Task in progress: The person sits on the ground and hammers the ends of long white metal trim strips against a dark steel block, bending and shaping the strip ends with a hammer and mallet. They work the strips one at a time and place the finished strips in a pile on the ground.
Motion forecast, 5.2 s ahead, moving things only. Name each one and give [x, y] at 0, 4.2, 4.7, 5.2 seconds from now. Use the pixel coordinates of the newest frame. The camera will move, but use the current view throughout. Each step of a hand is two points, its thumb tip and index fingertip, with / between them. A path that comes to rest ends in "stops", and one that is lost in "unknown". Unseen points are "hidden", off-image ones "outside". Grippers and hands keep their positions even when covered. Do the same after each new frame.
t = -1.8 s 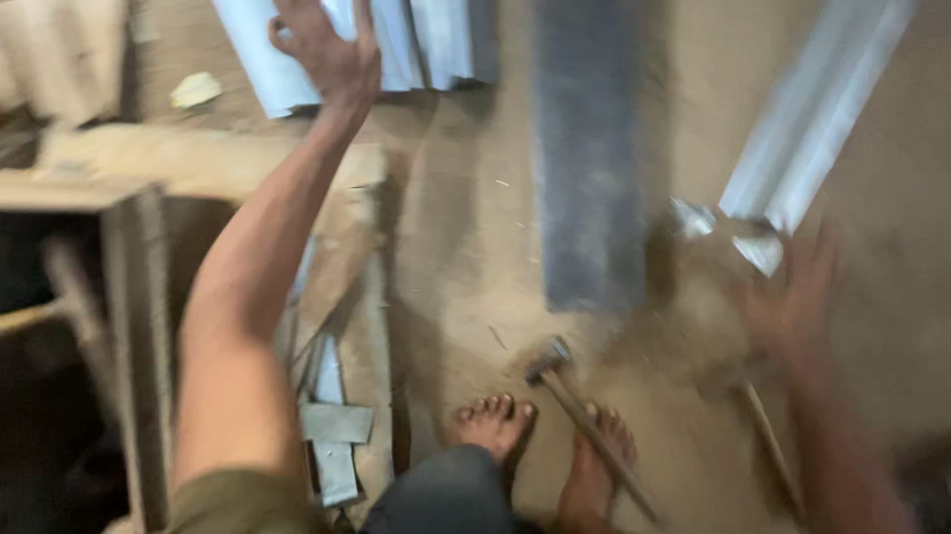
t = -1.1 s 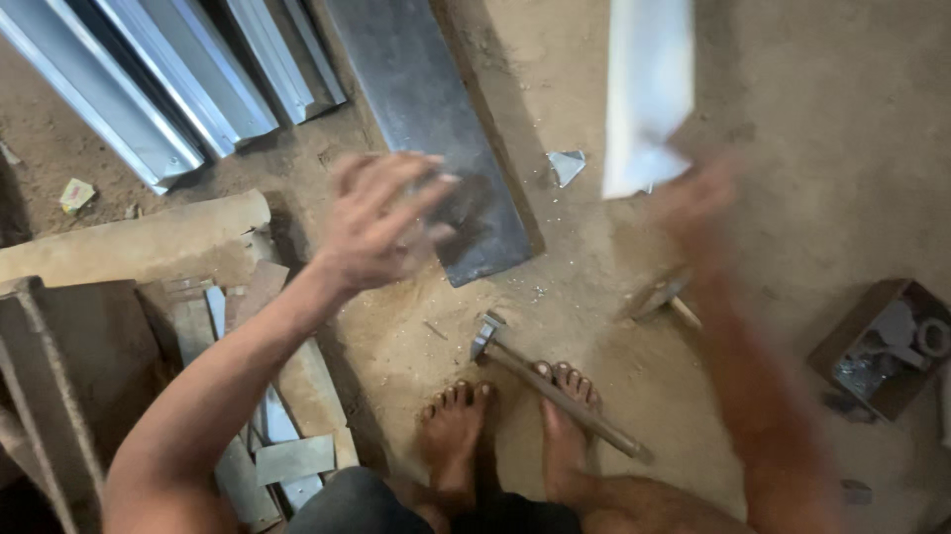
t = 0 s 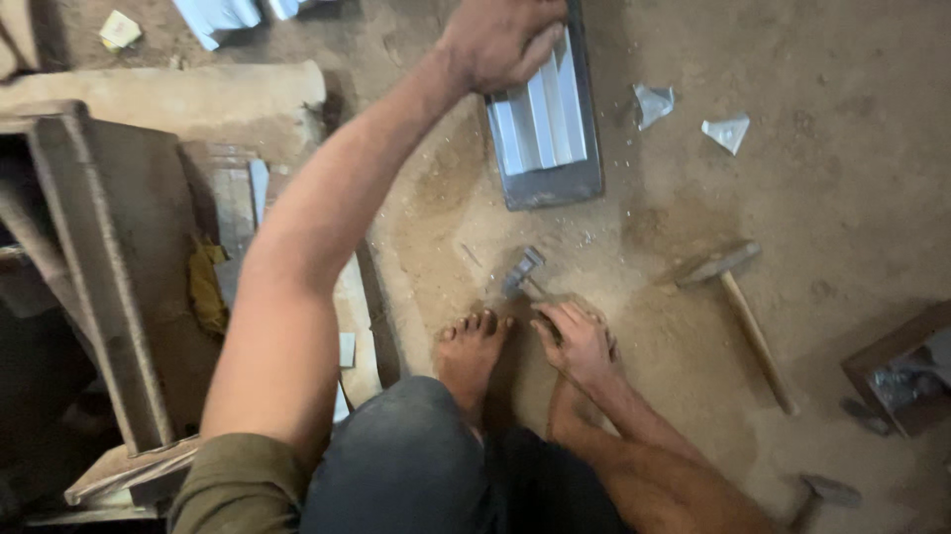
long ribbed metal strip: [535, 89] [539, 107] [528, 71] [535, 54]
dark-handled steel hammer: [553, 309] [578, 332] stops
triangular metal corner piece: [652, 104] [646, 244] [647, 246] [645, 238]
left hand: [555, 37]/[559, 23] [612, 37]/[598, 14] [616, 48]/outside [542, 182]/[586, 138]
right hand: [537, 325]/[536, 307] [632, 244]/[648, 228] [631, 250]/[655, 232] [626, 256]/[650, 224]

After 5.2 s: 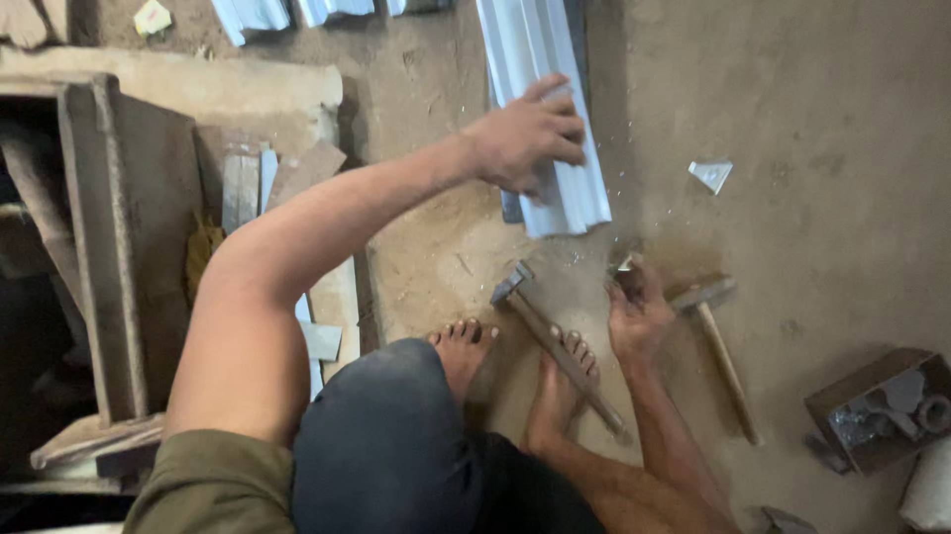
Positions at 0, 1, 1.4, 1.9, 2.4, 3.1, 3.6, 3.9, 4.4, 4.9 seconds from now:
long ribbed metal strip: [541, 89] [549, 146] [561, 172] [548, 170] [527, 160] [552, 170] [554, 179] [550, 187] [519, 200] [524, 217]
dark-handled steel hammer: [557, 352] [557, 352] [557, 352] [557, 352] [557, 352] [594, 344] [605, 269] [591, 333] [558, 335] [558, 335]
triangular metal corner piece: [627, 270] [612, 278] [611, 275] [600, 290] hidden hidden hidden hidden [517, 262] [528, 250]
left hand: [536, 206]/[580, 169] [554, 241]/[606, 213] [554, 252]/[596, 219] [557, 236]/[573, 221] [554, 281]/[556, 213] [534, 223]/[540, 178] [537, 220]/[544, 183] [542, 234]/[547, 195] [529, 271]/[527, 228] [539, 264]/[533, 191]
right hand: [608, 284]/[633, 256] [590, 271]/[625, 239] [587, 272]/[617, 244] [576, 289]/[600, 258] [551, 302]/[609, 231] [596, 364]/[608, 348] [626, 262]/[630, 247] [609, 356]/[607, 328] [525, 252]/[524, 252] [601, 280]/[602, 266]

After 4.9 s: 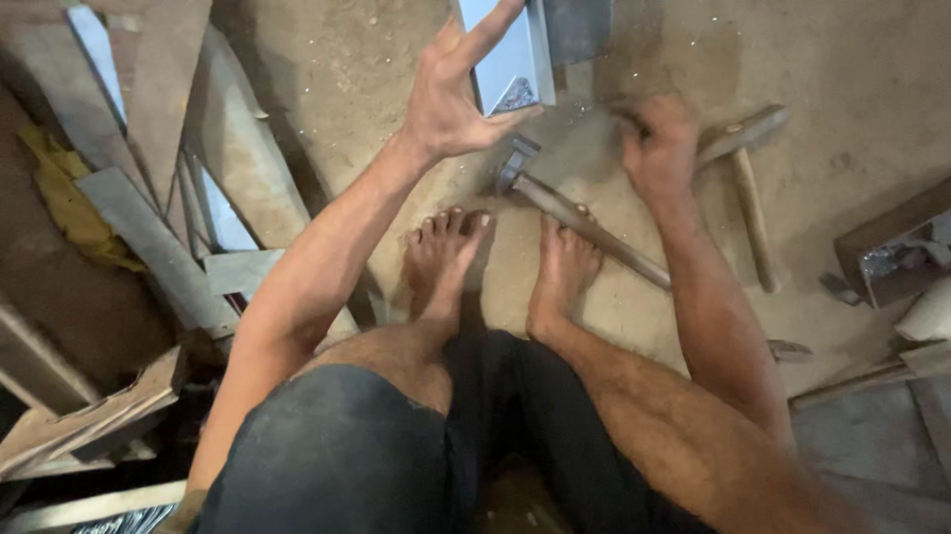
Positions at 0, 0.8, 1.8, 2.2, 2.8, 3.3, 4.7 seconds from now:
long ribbed metal strip: [505, 44] [472, 32] [487, 26] [504, 26] [505, 2] outside outside
light-handled hammer with long tapered head: [749, 196] [749, 196] [751, 198] [742, 198] [660, 196] [622, 119] [615, 140]
triangular metal corner piece: [516, 96] [482, 98] [497, 86] [514, 80] [514, 75] [515, 71] [521, 63]
left hand: [532, 113]/outside [511, 120]/outside [515, 108]/outside [534, 99]/outside [531, 93]/outside [536, 88]/outside [542, 80]/outside
right hand: [614, 120]/[615, 100] [564, 119]/[567, 101] [696, 154]/[747, 125] [718, 242]/[744, 229] [638, 203]/[658, 195] [645, 198]/[664, 200] [624, 197]/[643, 190]

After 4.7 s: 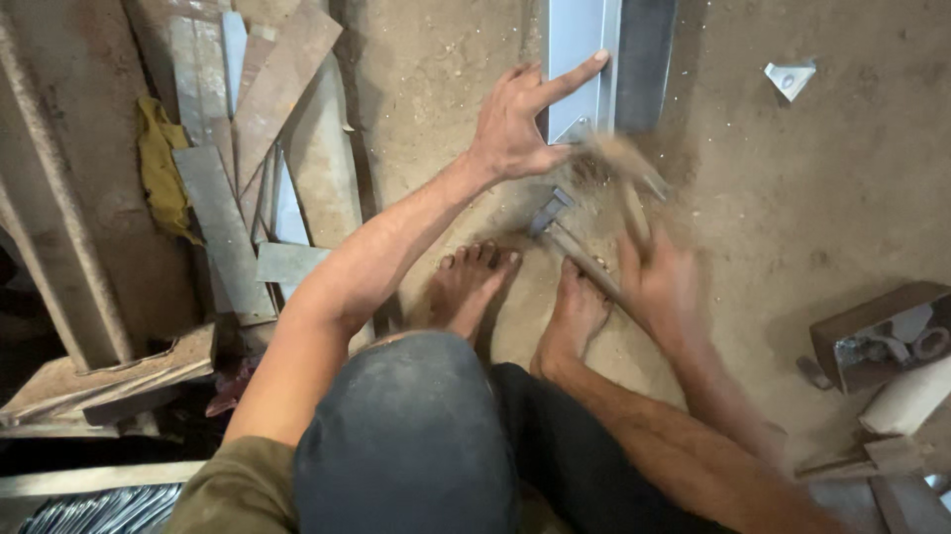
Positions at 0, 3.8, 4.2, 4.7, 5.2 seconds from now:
long ribbed metal strip: [582, 59] [626, 105] [628, 92] [635, 74] [635, 55]
light-handled hammer with long tapered head: [635, 211] [671, 216] [695, 214] [734, 273] [789, 332]
triangular metal corner piece: [576, 132] hidden [627, 138] [628, 134] [630, 130]
left hand: [588, 150]/[603, 57] [600, 160]/[652, 88] [593, 157]/[664, 79] [600, 152]/[660, 82] [599, 150]/[651, 74]
right hand: [637, 260]/[654, 256] [676, 288]/[684, 296] [688, 288]/[695, 293] [716, 298]/[734, 292] [699, 265]/[718, 261]

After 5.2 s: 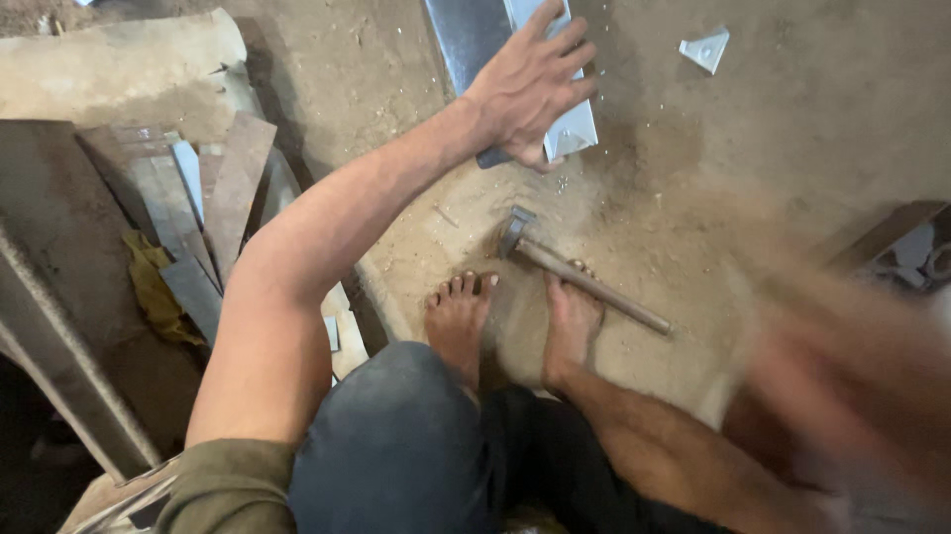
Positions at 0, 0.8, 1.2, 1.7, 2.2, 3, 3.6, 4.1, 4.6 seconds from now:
long ribbed metal strip: [553, 71] outside outside [489, 14] [488, 4] outside outside outside outside
dark-handled steel hammer: [580, 277] [589, 274] [619, 227] [589, 185] [572, 248] [589, 258] stops
light-handled hammer with long tapered head: [773, 297] [726, 244] stops
triangular metal corner piece: [706, 50] [706, 50] [706, 50] [706, 50] [706, 50] [799, 183] [786, 213] [774, 220] [725, 194]
left hand: [546, 164]/[573, 84] [509, 76]/[537, 38] [607, 12]/[534, 8] [622, 16]/[541, 1] [618, 18]/[534, 5] outside outside unknown
right hand: [668, 250]/[690, 240] [539, 256]/[553, 230] [592, 208]/[624, 148] [555, 190]/[554, 175] [554, 248]/[562, 197] [798, 162]/[853, 132] [750, 219]/[786, 197] [747, 223]/[783, 197] [689, 205]/[723, 173]

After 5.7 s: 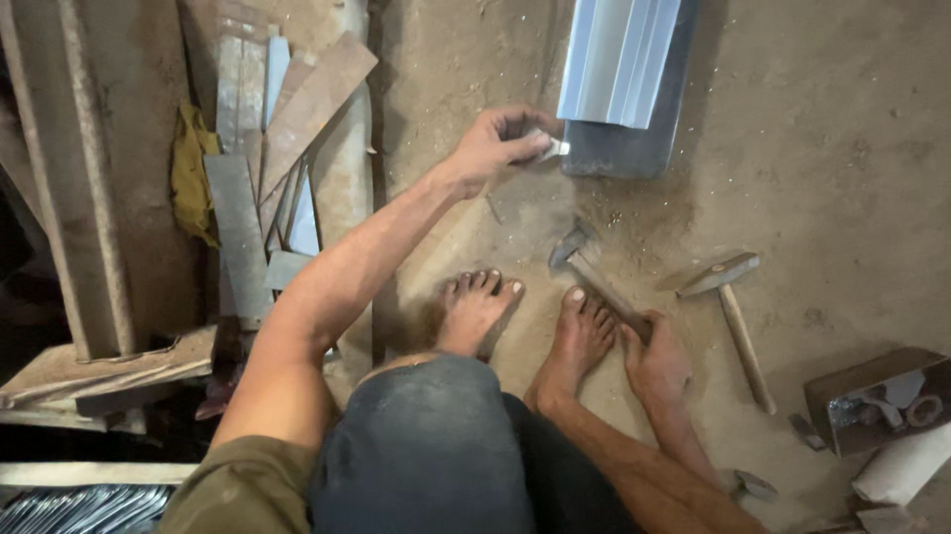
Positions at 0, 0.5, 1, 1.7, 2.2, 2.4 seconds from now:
long ribbed metal strip: [620, 59] [620, 59] [620, 59] [620, 59] outside outside
dark-handled steel hammer: [609, 294] [626, 244] [613, 225] [619, 324] [629, 308] [629, 308]
triangular metal corner piece: [551, 147] [550, 143] [551, 138] [614, 295] [665, 297] [655, 282]
left hand: [548, 145]/[556, 125] [548, 147]/[549, 113] [549, 145]/[555, 110] [595, 288]/[624, 258] [597, 135]/[654, 47] [615, 159]/[636, 91]
right hand: [626, 330]/[645, 317] [635, 312]/[661, 273] [625, 293]/[647, 253] [615, 304]/[618, 258] [630, 285]/[670, 250] [618, 281]/[656, 246]

